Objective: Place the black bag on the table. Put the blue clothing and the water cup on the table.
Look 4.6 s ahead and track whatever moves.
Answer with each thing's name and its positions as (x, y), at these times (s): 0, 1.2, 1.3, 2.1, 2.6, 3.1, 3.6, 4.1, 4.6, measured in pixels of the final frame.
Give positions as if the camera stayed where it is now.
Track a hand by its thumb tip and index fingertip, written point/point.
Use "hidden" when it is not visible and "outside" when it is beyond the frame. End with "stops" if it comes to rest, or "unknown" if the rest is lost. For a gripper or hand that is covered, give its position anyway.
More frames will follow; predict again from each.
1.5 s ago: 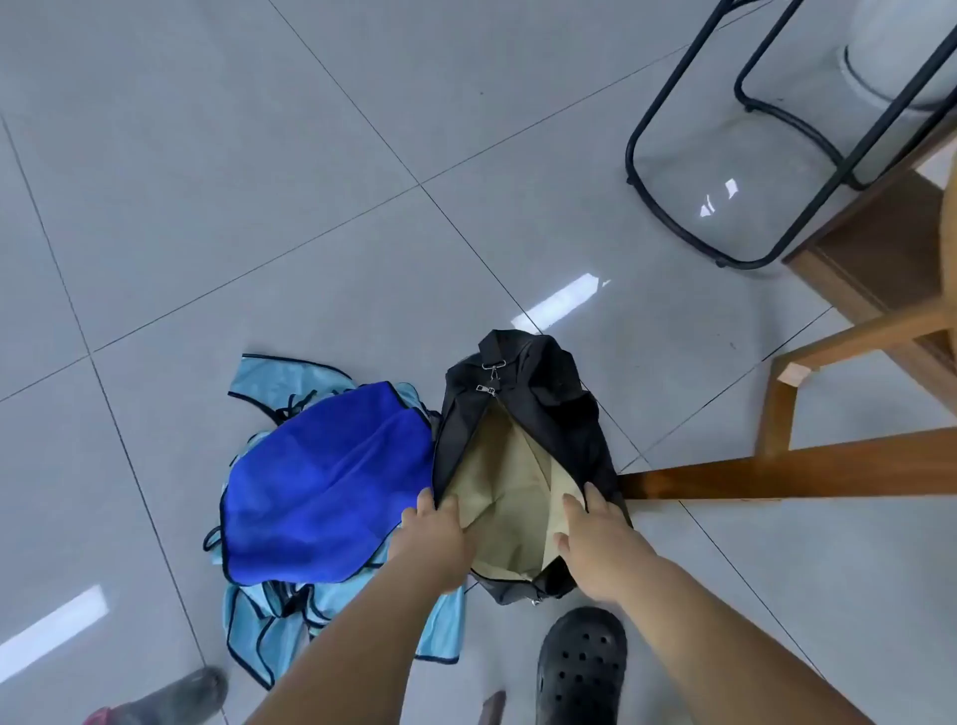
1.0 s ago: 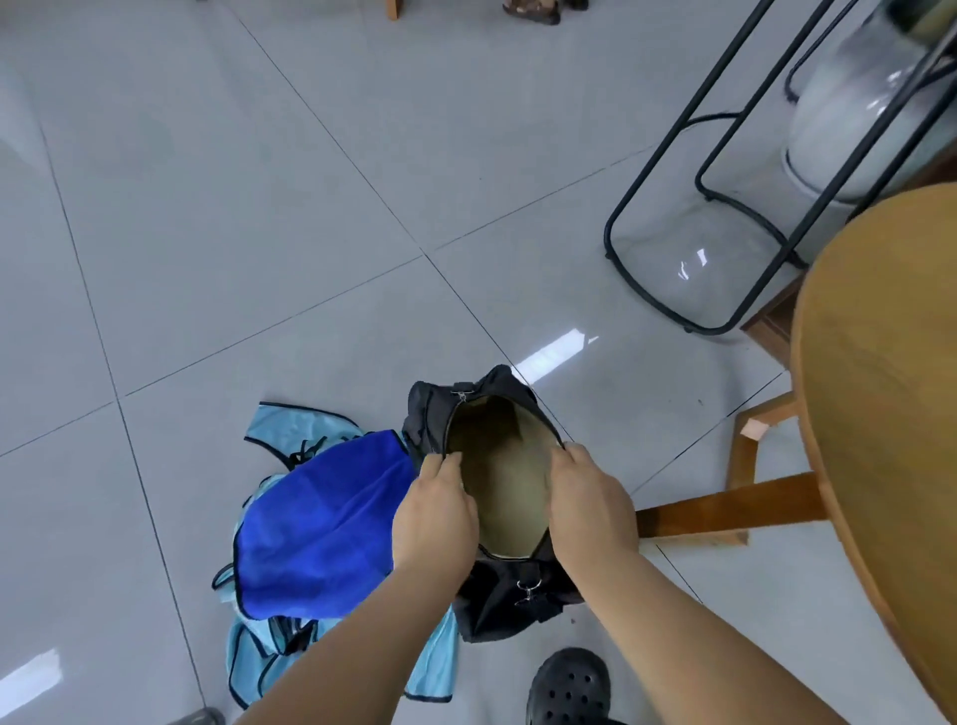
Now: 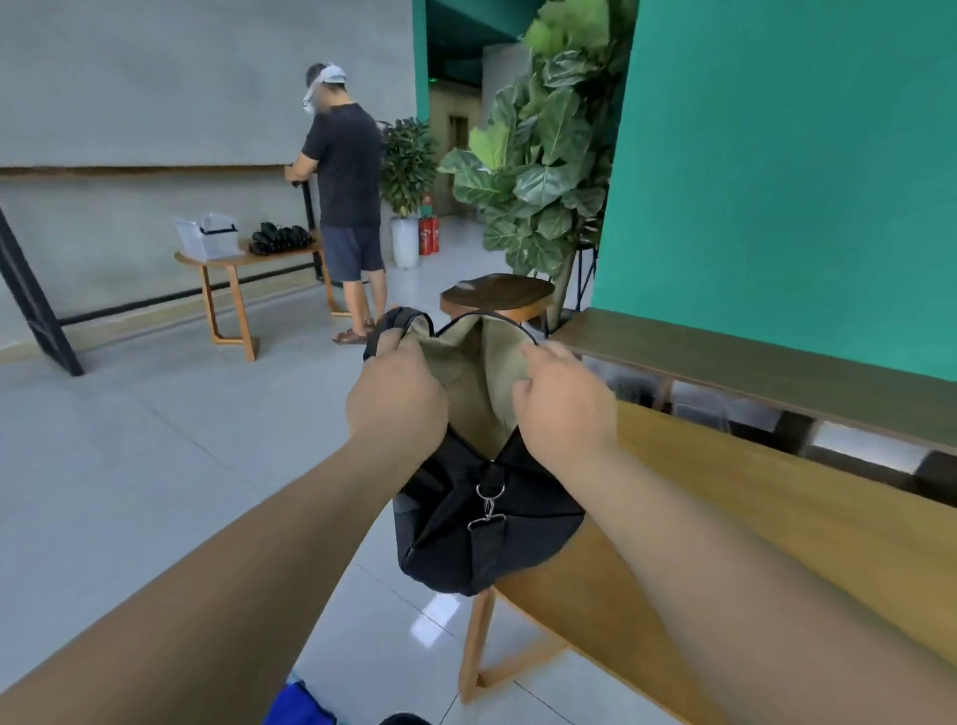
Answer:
black duffel bag: (478, 456) outside outside outside outside hidden hidden hidden hidden
royal blue and gray cloth: (299, 707) (299, 707) (299, 707) (299, 707) (299, 707) (299, 707) (299, 707) (299, 707) (266, 699)
left hand: (407, 377)/(414, 360) outside outside (929, 534)/(900, 460) (535, 548)/(518, 482) (313, 654)/(291, 602) outside/(220, 715) outside outside
right hand: (533, 375)/(528, 356) outside outside outside (564, 524)/(565, 478) (332, 618)/(335, 575) (281, 708)/(276, 662) outside/(310, 698) outside/(362, 714)

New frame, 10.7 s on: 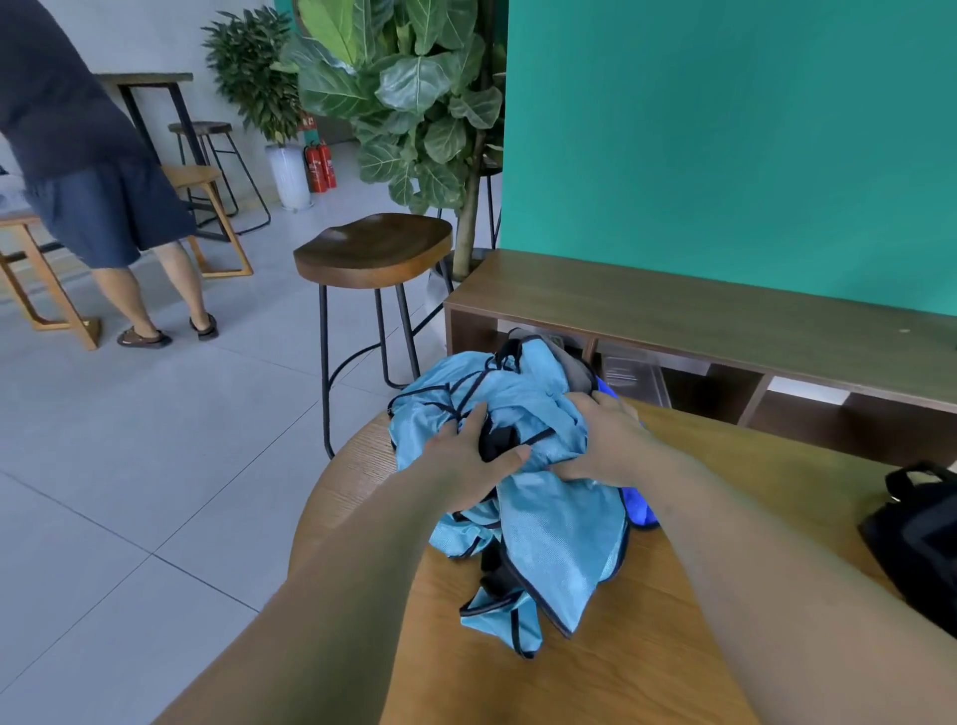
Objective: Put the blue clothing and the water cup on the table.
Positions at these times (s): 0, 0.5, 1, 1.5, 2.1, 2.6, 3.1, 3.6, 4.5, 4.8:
shaker cup with pink and gray lid: hidden hidden hidden hidden outside outside outside outside (273, 535) (344, 510)
left hand: (531, 448)/(482, 400) (414, 537)/(379, 447) outside outside outside outside outside outside (241, 602)/(169, 499) (359, 568)/(306, 488)
right hand: (548, 474)/(563, 390) (429, 540)/(428, 424) outside outside outside outside outside outside (229, 601)/(297, 513) (316, 558)/(364, 501)

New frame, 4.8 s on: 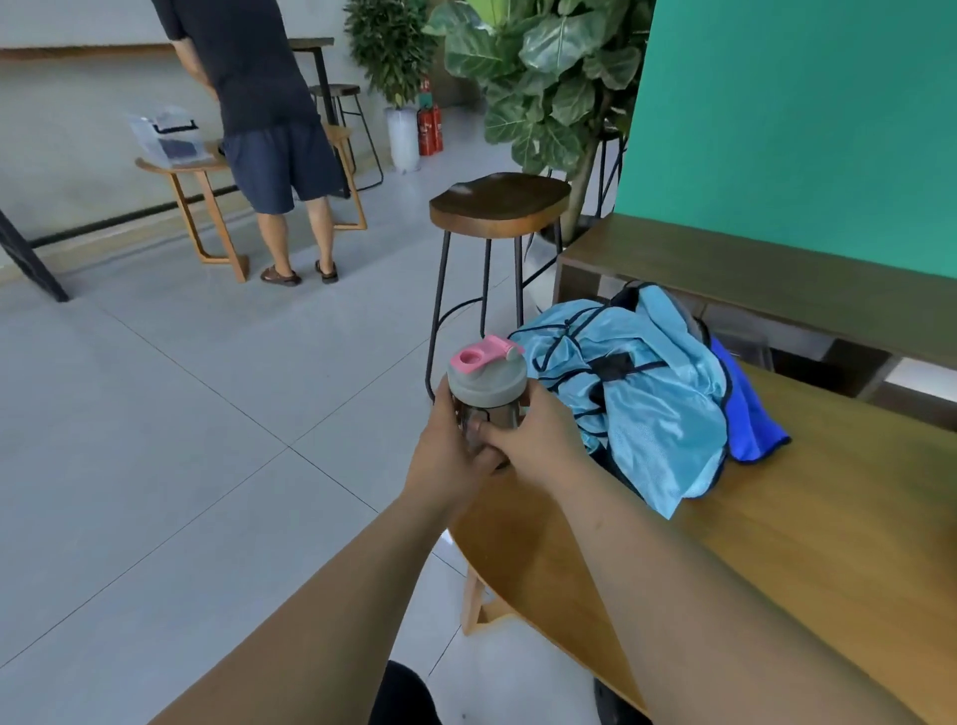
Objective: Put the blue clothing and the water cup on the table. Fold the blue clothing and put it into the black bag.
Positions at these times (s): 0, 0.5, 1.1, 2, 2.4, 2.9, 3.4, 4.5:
pile of light blue vests: (628, 389) (628, 389) (628, 389) (613, 398) (612, 396) (609, 398) (609, 389) (616, 406)
light blue vest with black trim: hidden hidden hidden (668, 352) (666, 346) (669, 362) (825, 411) (806, 573)
shaker cup with pink and gray lid: (489, 396) (485, 376) stops
left hand: (501, 437)/(467, 372) (502, 416)/(476, 392) (493, 449)/(442, 418) (642, 486)/(643, 413) (645, 479)/(637, 410) (626, 502)/(626, 427) (669, 526)/(688, 424) (780, 615)/(774, 536)
right hand: (472, 422)/(505, 392) (491, 426)/(519, 378) (617, 436)/(644, 385) (723, 414)/(732, 406) (710, 400)/(736, 377) (665, 396)/(693, 406) outside/(925, 357) (847, 609)/(890, 573)

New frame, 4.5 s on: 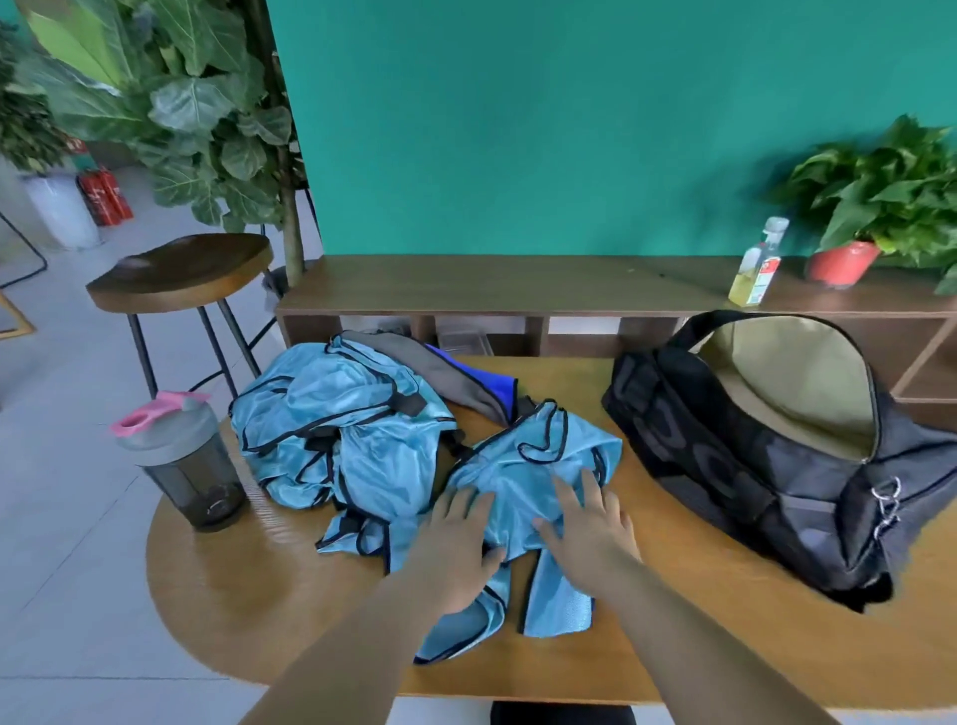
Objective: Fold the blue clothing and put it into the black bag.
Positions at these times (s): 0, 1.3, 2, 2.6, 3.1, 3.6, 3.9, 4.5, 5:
light blue vest with black trim: (516, 501) (562, 516) (541, 501) (577, 496) (598, 501) (592, 511) (593, 507) (583, 511) (586, 499)
left hand: (504, 543)/(487, 485) (534, 607)/(523, 548) (519, 617)/(499, 572) (531, 590)/(522, 573) (538, 623)/(523, 527) (447, 527)/(464, 529) (484, 519)/(479, 527) (439, 528)/(439, 503) (436, 524)/(432, 503)
right hand: (540, 513)/(559, 473) (645, 570)/(641, 523) (633, 550)/(608, 498) (538, 622)/(531, 548) (625, 574)/(623, 556) (653, 536)/(675, 519) (583, 574)/(573, 550) (573, 566)/(600, 522) (629, 549)/(630, 517)

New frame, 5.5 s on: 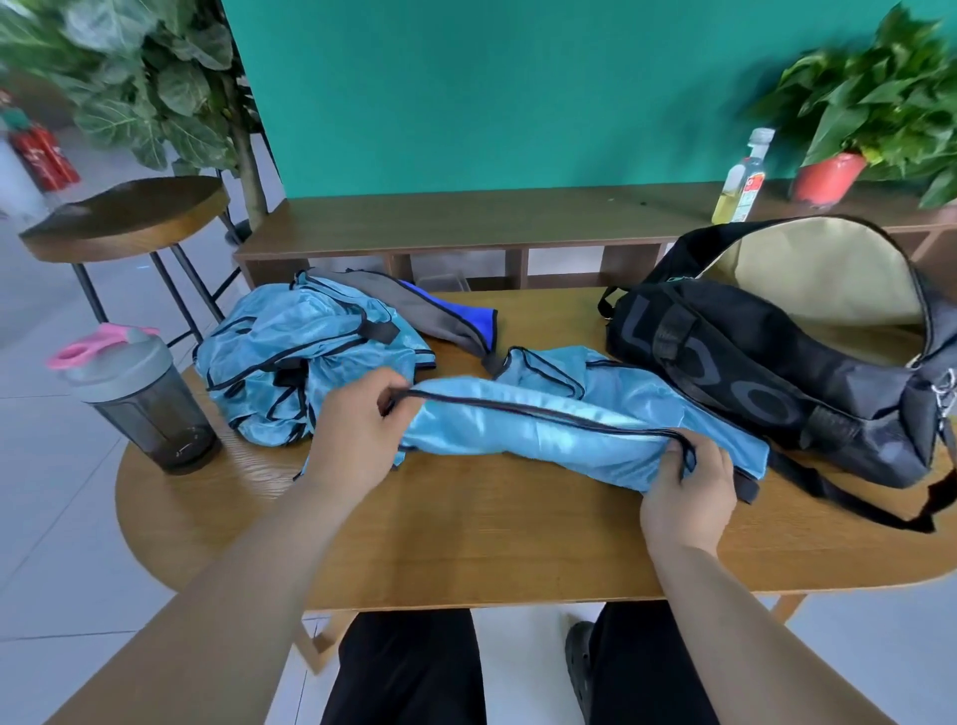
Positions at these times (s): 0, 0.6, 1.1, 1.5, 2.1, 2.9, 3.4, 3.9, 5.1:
light blue vest with black trim: (568, 416) (563, 436) (536, 388) (535, 276) (511, 235) (521, 11) (527, 120) (533, 132) (535, 441)
left hand: (416, 398)/(410, 399) (395, 427)/(394, 442) (361, 305)/(352, 319) (320, 146)/(328, 168) outside outside outside outside (386, 424)/(391, 439)
right hand: (683, 446)/(677, 433) (675, 438)/(672, 433) (694, 320)/(686, 302) (798, 69)/(801, 42) outside outside outside outside (759, 429)/(738, 417)

